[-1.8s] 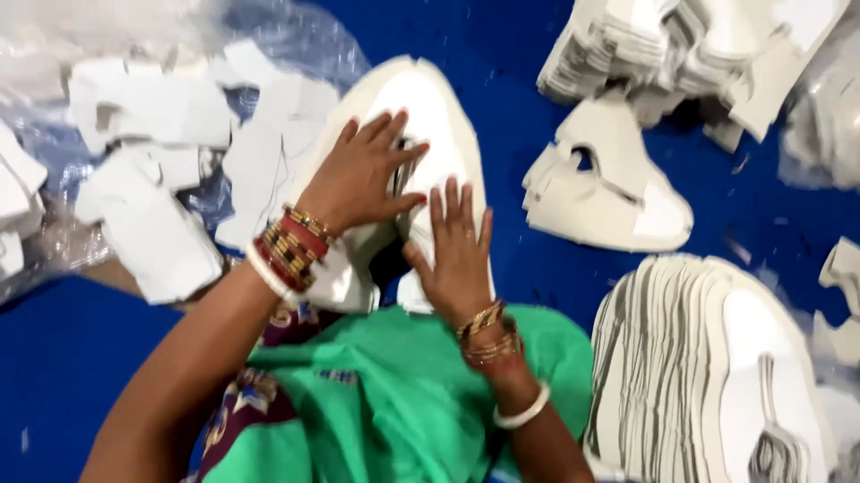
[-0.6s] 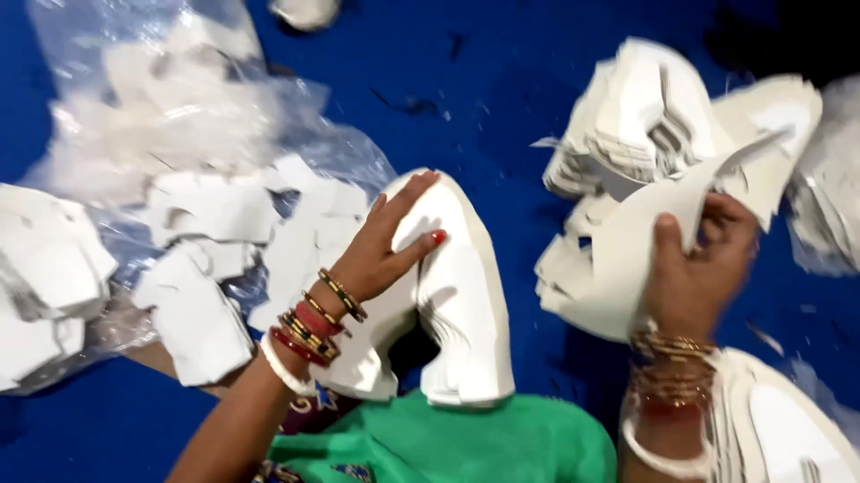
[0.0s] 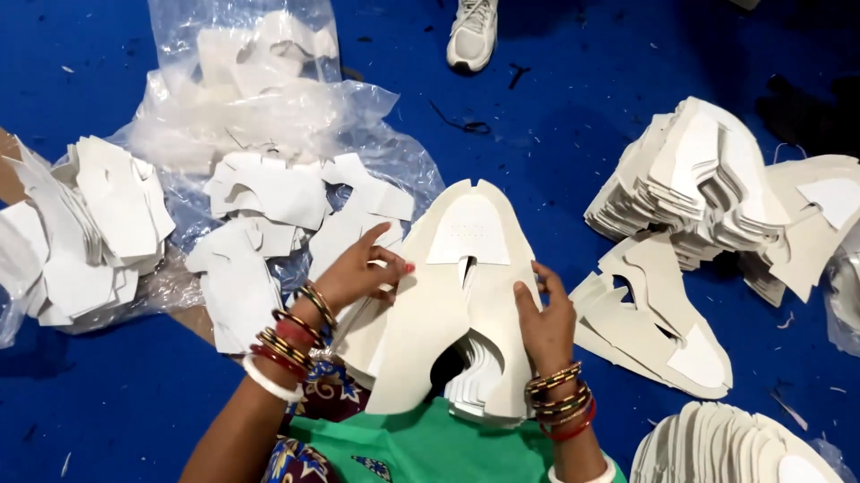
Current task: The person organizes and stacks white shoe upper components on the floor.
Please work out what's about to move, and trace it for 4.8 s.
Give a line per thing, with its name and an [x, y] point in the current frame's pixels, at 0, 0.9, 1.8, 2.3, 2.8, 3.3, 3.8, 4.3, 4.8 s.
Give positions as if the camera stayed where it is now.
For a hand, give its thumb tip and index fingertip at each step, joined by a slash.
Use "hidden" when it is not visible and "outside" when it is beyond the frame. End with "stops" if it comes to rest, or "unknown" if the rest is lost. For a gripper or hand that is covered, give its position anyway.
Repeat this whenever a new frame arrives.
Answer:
cream shoe upper with white toe patch: [460, 284] [432, 286] [496, 274] stops
white curved side panel: [238, 282] [238, 282] hidden hidden hidden [306, 252] [428, 278] [434, 287] [435, 289]
left hand: [403, 270]/[390, 220] [368, 262]/[365, 239] unknown
right hand: [517, 284]/[535, 262] [448, 270]/[460, 231] unknown

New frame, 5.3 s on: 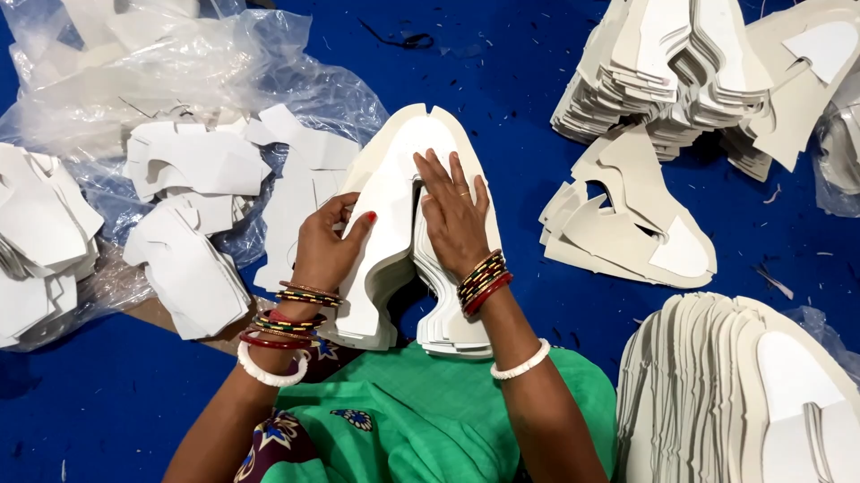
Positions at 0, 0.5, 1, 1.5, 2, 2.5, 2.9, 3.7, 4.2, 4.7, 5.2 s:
white curved side panel: [199, 158] [199, 158] [199, 158] [199, 158] [199, 158] [199, 158] [199, 158] [199, 158] [213, 164] [183, 142] [368, 162]
left hand: [371, 217]/[359, 199] [369, 215]/[360, 198] [373, 217]/[370, 198] [376, 231]/[368, 195] [353, 298]/[353, 277] [353, 314]/[351, 291] [363, 317]/[338, 277] [378, 391]/[387, 341] [170, 155]/[146, 171] [191, 135]/[177, 125] [389, 295]/[410, 265]
right hand: [427, 201]/[418, 156] [429, 204]/[409, 164] [428, 211]/[401, 179] [423, 225]/[391, 179] [386, 247]/[391, 185] [388, 250]/[394, 182] [387, 251]/[392, 183] [370, 228]/[360, 183] [366, 228]/[363, 180] [387, 202]/[377, 169] [386, 184]/[360, 182]

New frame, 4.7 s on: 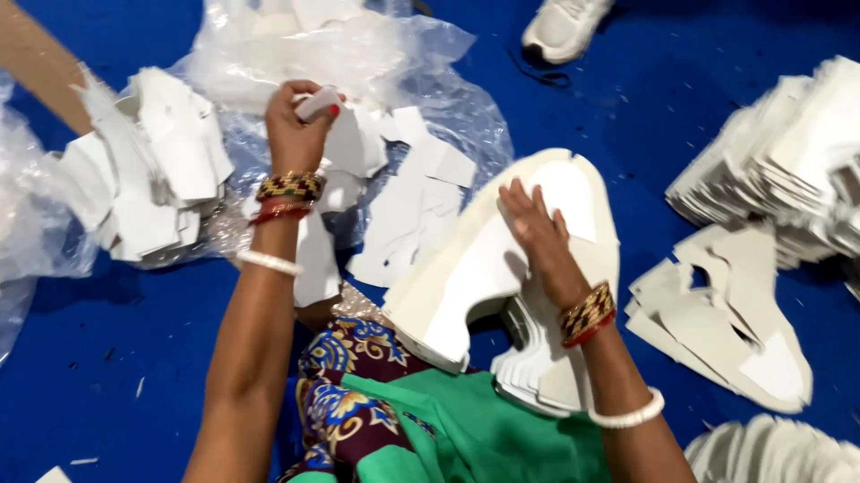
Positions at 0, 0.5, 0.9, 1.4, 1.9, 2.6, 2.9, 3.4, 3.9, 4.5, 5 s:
white curved side panel: [329, 118] [547, 204] [623, 274] [587, 297] [587, 283] [569, 279] [561, 271] [560, 269] [557, 267] [574, 286] [579, 292]
left hand: [337, 114]/[329, 102] [523, 333]/[563, 314] [547, 227]/[567, 215] [557, 225]/[574, 212] [583, 225]/[576, 223] [530, 213]/[553, 212] [528, 217]/[549, 218] [531, 225]/[551, 222] [541, 254]/[547, 221] [529, 275]/[549, 205] [528, 274]/[551, 207]
right hand: [509, 229]/[502, 191] [546, 222]/[507, 208] [631, 295]/[642, 267] [598, 312]/[610, 292] [616, 301]/[605, 294] [579, 267]/[580, 278] [577, 258]/[580, 265] [576, 259]/[580, 266] [558, 262]/[579, 262] [559, 337]/[596, 266] [565, 364]/[561, 349]

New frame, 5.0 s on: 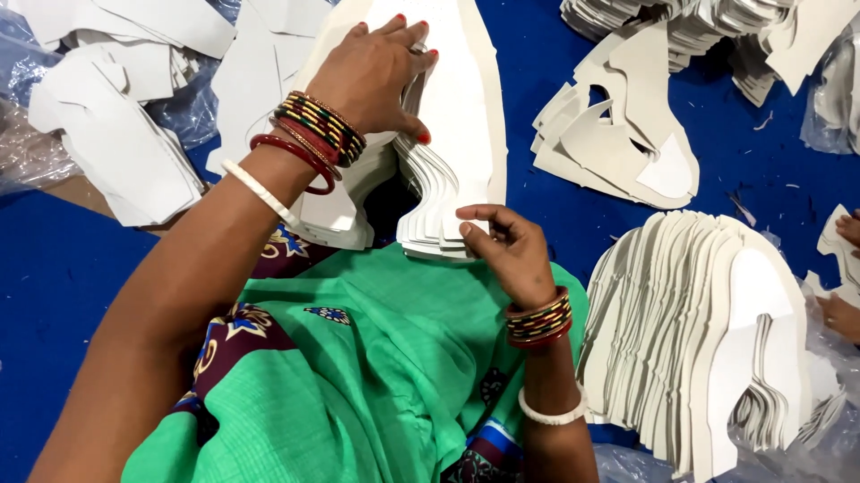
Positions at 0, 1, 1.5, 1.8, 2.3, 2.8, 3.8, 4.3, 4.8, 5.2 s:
white curved side panel: [460, 141] [472, 178] [472, 178] [472, 178] [472, 178] [472, 178] [472, 178] [472, 178] hidden hidden
cream shoe upper with white toe patch: [622, 123] [622, 123] [622, 123] [622, 123] [622, 123] [631, 146] outside [434, 50] [410, 124] [403, 104]
left hand: [420, 140]/[431, 52] [421, 141]/[436, 53] [484, 131]/[474, 65] [505, 127]/[487, 40] [472, 122]/[470, 54] [468, 119]/[465, 40] outside [315, 43]/[310, 66] [325, 169]/[265, 125] [362, 183]/[302, 22]
right hand: [464, 228]/[461, 214] [380, 197]/[450, 121] [425, 206]/[473, 153] unknown

